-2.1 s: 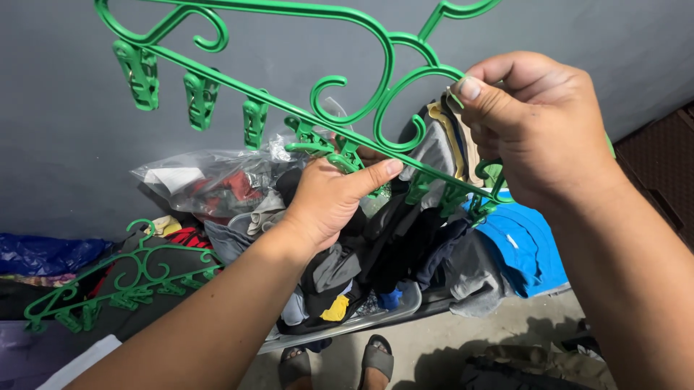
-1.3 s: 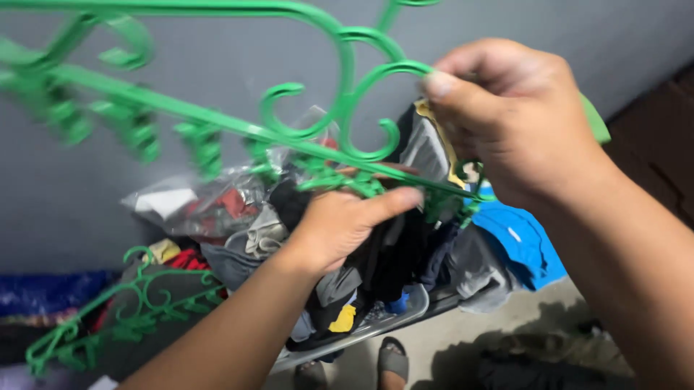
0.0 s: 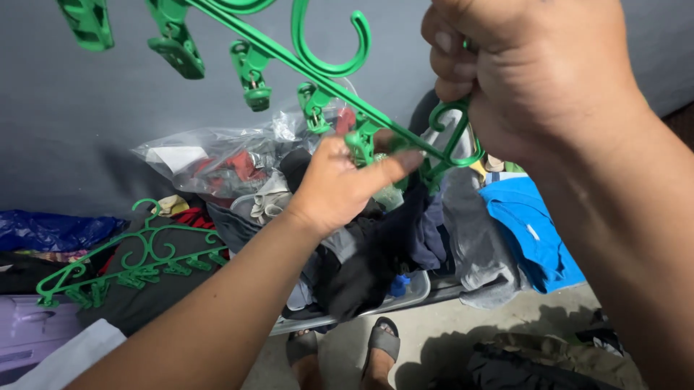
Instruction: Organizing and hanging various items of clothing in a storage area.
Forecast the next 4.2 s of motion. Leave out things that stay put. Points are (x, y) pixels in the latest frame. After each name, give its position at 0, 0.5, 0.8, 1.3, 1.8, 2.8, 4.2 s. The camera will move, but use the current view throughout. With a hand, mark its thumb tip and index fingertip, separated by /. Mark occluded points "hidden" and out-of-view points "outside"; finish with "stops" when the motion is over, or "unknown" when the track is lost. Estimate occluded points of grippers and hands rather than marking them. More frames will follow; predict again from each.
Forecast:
green clip hanger: (298, 49) (278, 45) (278, 50) (220, 179) (110, 229) (123, 263) (114, 276)
small navy garment: (428, 233) (404, 230) stops
left hand: (413, 162)/(411, 157) (417, 167)/(418, 167) (406, 177)/(405, 161) (253, 220)/(262, 217) (140, 237)/(126, 229) (138, 249)/(127, 264) (281, 247)/(257, 212)
right hand: (437, 18)/(464, 20) outside outside (274, 143)/(272, 150) (186, 217)/(183, 190) (283, 208)/(285, 184) (348, 229)/(346, 196)

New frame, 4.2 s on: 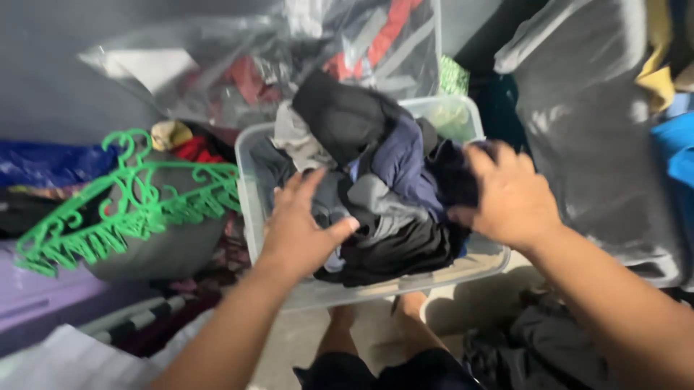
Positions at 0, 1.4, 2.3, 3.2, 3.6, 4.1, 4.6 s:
black pants: (542, 352) (542, 352) (542, 352) (542, 352) outside outside hidden
small navy garment: (407, 163) (394, 138) (475, 148) hidden hidden hidden hidden
left hand: (350, 228)/(318, 166) (386, 198)/(366, 136) (446, 222)/(438, 169) unknown
right hand: (453, 213)/(459, 156) (397, 150)/(434, 138) (633, 364)/(627, 319) outside outside unknown

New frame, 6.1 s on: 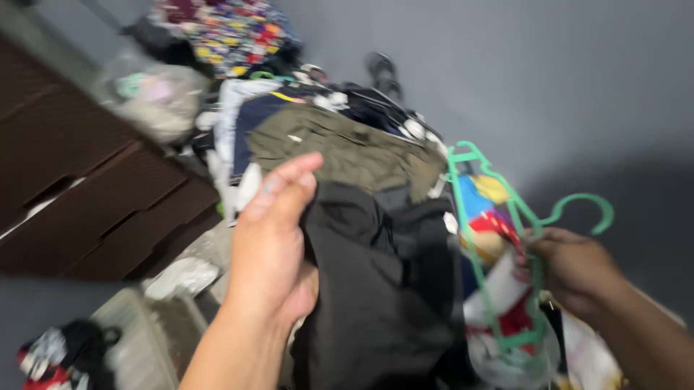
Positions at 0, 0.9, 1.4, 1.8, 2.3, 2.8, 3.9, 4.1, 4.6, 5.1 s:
black pants: (380, 287) hidden hidden hidden outside outside outside hidden hidden hidden
mint green hanger: (504, 249) (589, 281) (522, 282) (501, 309) (501, 309) (501, 309) hidden hidden hidden hidden
right hand: (532, 240)/(523, 239) (615, 270)/(616, 261) (532, 274)/(541, 276) (490, 304)/(491, 298) (487, 310)/(482, 298) (443, 370)/(387, 301) unknown

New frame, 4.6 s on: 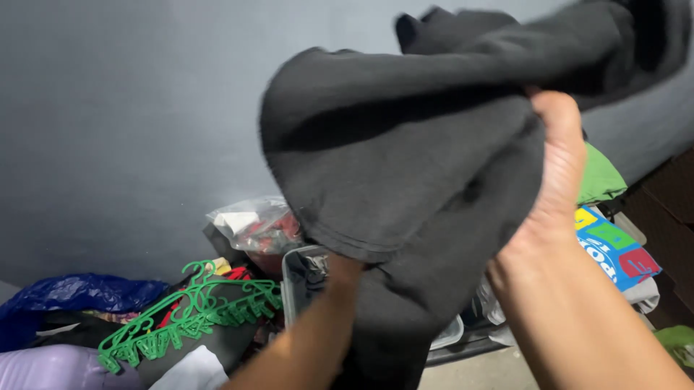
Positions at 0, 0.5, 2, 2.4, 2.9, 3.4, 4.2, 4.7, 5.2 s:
black pants: (412, 173) (351, 217) (317, 191) (281, 187) (312, 207) (310, 221) (312, 185) (304, 263) (278, 162)
left hand: (370, 237)/(366, 220) (255, 145)/(287, 133) (207, 41)/outside (27, 44)/(20, 52) (73, 209)/(44, 180) (130, 154)/(165, 144) (78, 141)/(118, 142) (318, 236)/(324, 227) (375, 259)/(262, 236)
right hand: (527, 91)/(475, 78) (464, 258)/(455, 267) (380, 64)/(389, 49) (452, 37)/(457, 19) outside/(457, 3) (453, 60)/(435, 34) (474, 23)/(454, 52) (310, 196)/(305, 195) (308, 80)/(291, 70)

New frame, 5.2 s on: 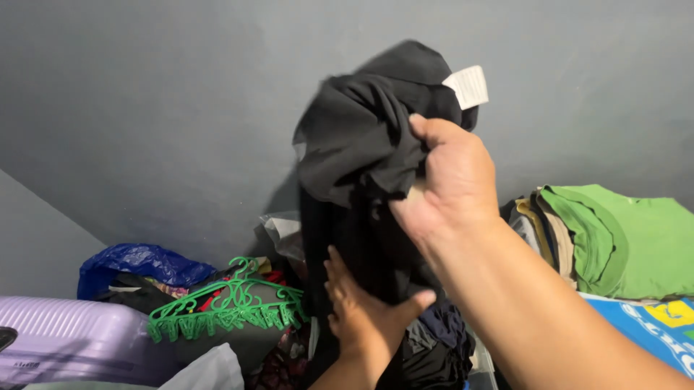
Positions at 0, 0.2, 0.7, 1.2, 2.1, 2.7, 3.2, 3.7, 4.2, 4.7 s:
black pants: (369, 184) (361, 137) (416, 189) (473, 187) (384, 175) (475, 143) (416, 236) (391, 273) (396, 287) (381, 289)
left hand: (433, 296)/(329, 244) (388, 253)/(324, 243) (312, 109)/(333, 103) (367, 306)/(345, 252) (310, 99)/(331, 90) (360, 48)/(411, 26) (366, 193)/(405, 183) (345, 291)/(348, 298) (383, 294)/(352, 260) (351, 318)/(345, 278)
right hand: (415, 118)/(401, 106) (448, 41)/(417, 20) (555, 218)/(544, 195) (575, 116)/(562, 100) (499, 255)/(503, 245) (428, 269)/(450, 211) (504, 340)/(495, 313) (453, 277)/(465, 275) (392, 306)/(411, 279) (428, 290)/(428, 284)

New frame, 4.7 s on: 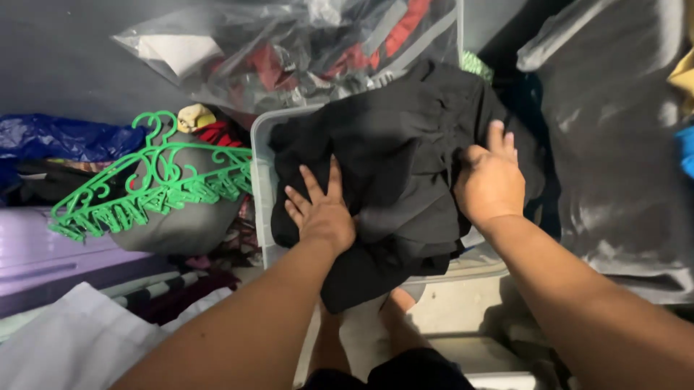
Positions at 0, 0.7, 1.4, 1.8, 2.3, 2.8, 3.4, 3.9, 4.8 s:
green clip hanger: (161, 184) (161, 184) (161, 184) (161, 184) (161, 184) (123, 163) (49, 141) hidden hidden
green clip hanger: (154, 188) (154, 188) (154, 188) (154, 188) (154, 188) (119, 166) (46, 149) hidden hidden
left hand: (344, 219)/(331, 159) (373, 217)/(342, 153) (324, 200)/(282, 162) (322, 233)/(256, 203) (213, 176)/(229, 177) (161, 155)/(172, 159) (126, 144)/(130, 126) unknown
right hand: (468, 170)/(468, 159) (465, 166)/(468, 161) (509, 215)/(519, 179) (448, 224)/(457, 179) (440, 153)/(446, 113) (262, 187)/(253, 158) (208, 154)/(246, 90) outside unknown

